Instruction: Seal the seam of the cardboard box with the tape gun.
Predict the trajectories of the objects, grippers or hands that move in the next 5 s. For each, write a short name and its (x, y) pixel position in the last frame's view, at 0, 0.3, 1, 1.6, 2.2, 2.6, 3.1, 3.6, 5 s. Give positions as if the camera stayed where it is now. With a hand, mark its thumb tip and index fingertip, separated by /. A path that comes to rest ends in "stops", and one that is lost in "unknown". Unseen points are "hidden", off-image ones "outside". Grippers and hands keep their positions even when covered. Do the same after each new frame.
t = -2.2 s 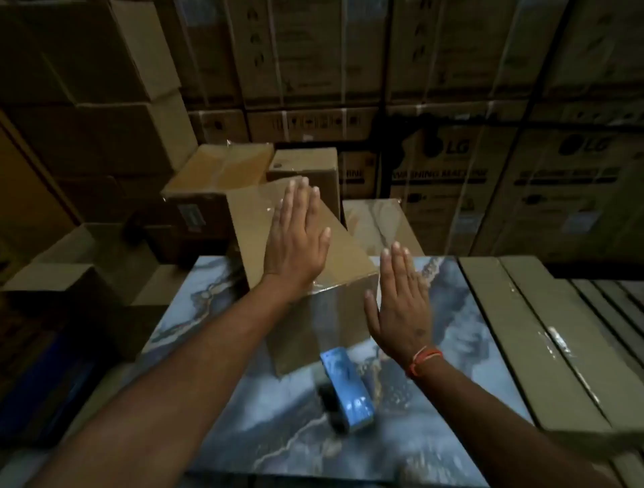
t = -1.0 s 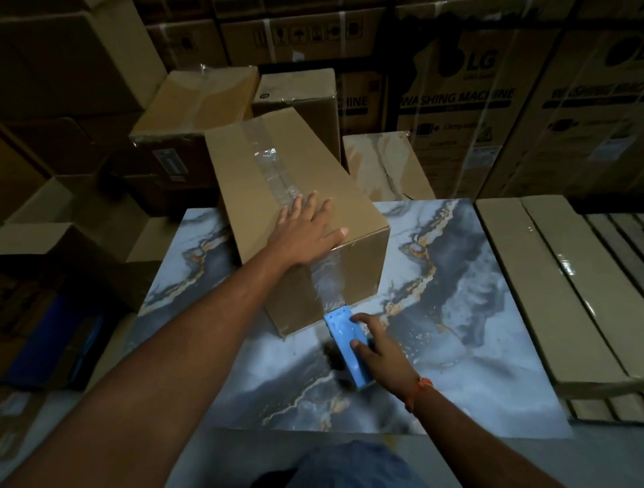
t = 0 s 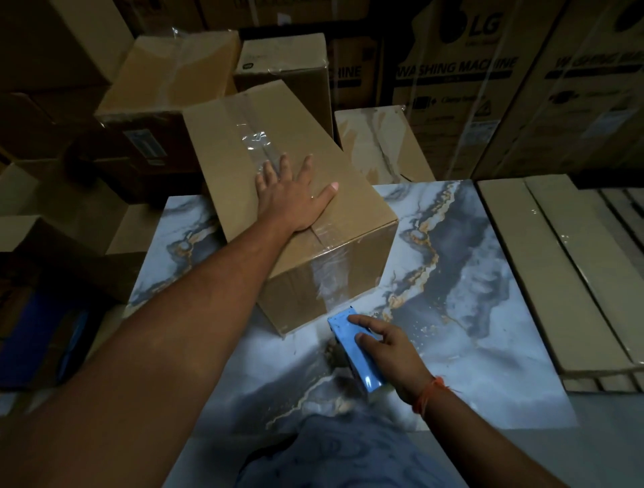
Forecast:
blue tape gun with clear tape roll: (354, 349) (354, 349) (384, 349) (422, 327) (426, 335) stops
left hand: (334, 184)/(307, 155) (334, 184)/(307, 156) (334, 184)/(307, 156) (333, 183)/(308, 155) (334, 189)/(310, 155) (333, 190)/(309, 156) (312, 184)/(291, 149) (299, 176)/(273, 148) (322, 213)/(309, 176)
right hand: (358, 334)/(349, 319) (357, 334)/(348, 318) (385, 339)/(382, 321) (399, 349)/(405, 304) (295, 277)/(340, 262) (308, 284)/(345, 282) (285, 259)/(315, 230) (291, 268)/(341, 247) (296, 273)/(345, 250)

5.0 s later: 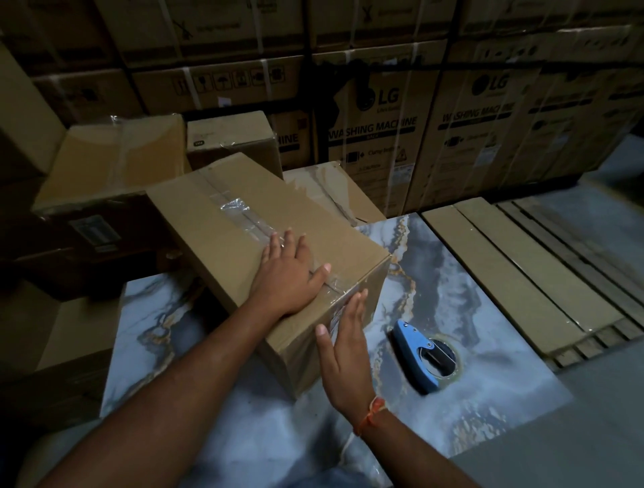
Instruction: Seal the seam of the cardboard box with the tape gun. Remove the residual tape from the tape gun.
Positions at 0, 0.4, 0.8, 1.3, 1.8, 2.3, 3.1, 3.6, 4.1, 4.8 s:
blue tape gun with clear tape roll: (423, 357) (423, 357) (423, 357) (401, 355) (401, 354) (399, 350) (402, 353) (408, 349) (400, 346) (403, 355)
left hand: (325, 263)/(300, 232) (329, 264)/(309, 235) (345, 264)/(316, 240) (418, 323)/(416, 303) (426, 362)/(423, 345) (425, 356)/(426, 342) (430, 357)/(436, 341) (434, 358)/(445, 342) (428, 357)/(442, 341) (429, 378)/(435, 365)
right hand: (321, 324)/(357, 292) (336, 333)/(361, 290) (398, 336)/(391, 294) (447, 354)/(438, 344) (435, 393)/(445, 383) (431, 380)/(434, 371) (434, 331)/(420, 324) (441, 310)/(427, 321) (439, 315)/(424, 325) (433, 333)/(440, 351)

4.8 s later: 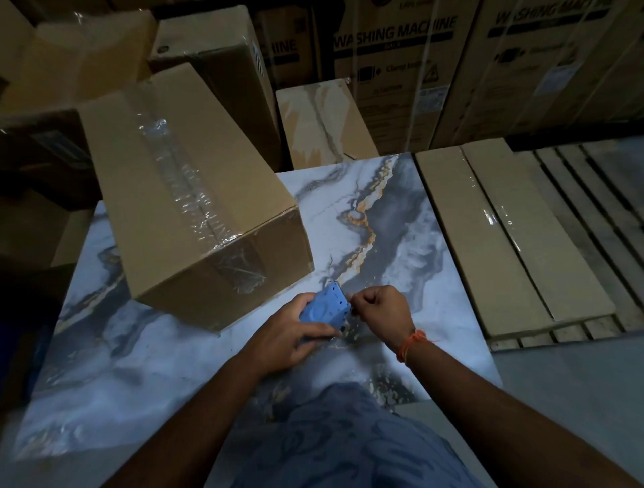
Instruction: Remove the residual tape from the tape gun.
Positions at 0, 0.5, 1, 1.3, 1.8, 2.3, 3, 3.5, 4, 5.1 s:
blue tape gun with clear tape roll: (326, 311) (319, 304) (319, 304) (344, 301) (352, 306) (345, 309) stops
left hand: (327, 341)/(340, 330) (316, 337)/(328, 328) (305, 332)/(328, 324) (337, 325)/(353, 312) (356, 290)/(347, 283) (345, 282)/(352, 276) (348, 276)/(349, 278) (344, 281)/(343, 286) (345, 276)/(343, 277) (343, 284)/(335, 274)
right hand: (354, 296)/(356, 316) (373, 267)/(369, 283) (417, 247)/(412, 261) (420, 254)/(427, 271) (383, 287)/(376, 285) (377, 298)/(367, 294) (371, 285)/(374, 278) (365, 289)/(361, 297) (364, 287)/(362, 291) (354, 300)/(375, 290)

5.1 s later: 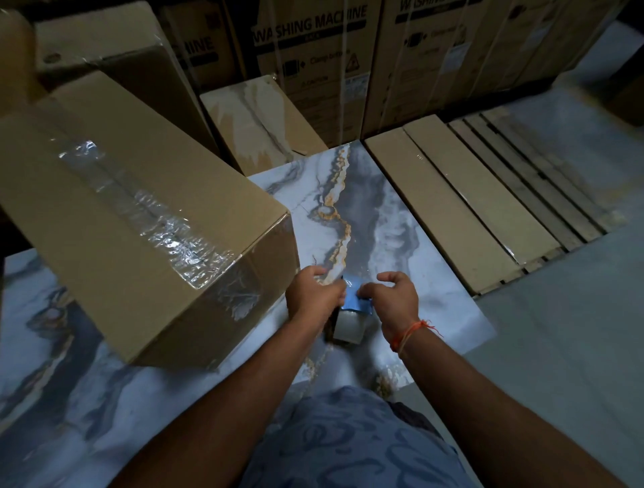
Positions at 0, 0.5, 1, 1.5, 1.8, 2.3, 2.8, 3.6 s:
blue tape gun with clear tape roll: (352, 309) (353, 308) (353, 309) (352, 309) (352, 309) (356, 298) (369, 272) (354, 297)
left hand: (344, 280)/(331, 273) (350, 291)/(361, 286) (349, 295)/(355, 291) (348, 297)/(354, 292) (348, 298)/(354, 293) (350, 293)/(357, 286) (367, 279)/(366, 271) (358, 313)/(355, 296)
right hand: (358, 294)/(374, 279) (360, 297)/(366, 292) (366, 288)/(364, 289) (362, 297)/(359, 296) (363, 298)/(361, 296) (370, 293)/(366, 288) (382, 276)/(377, 271) (373, 307)/(369, 300)

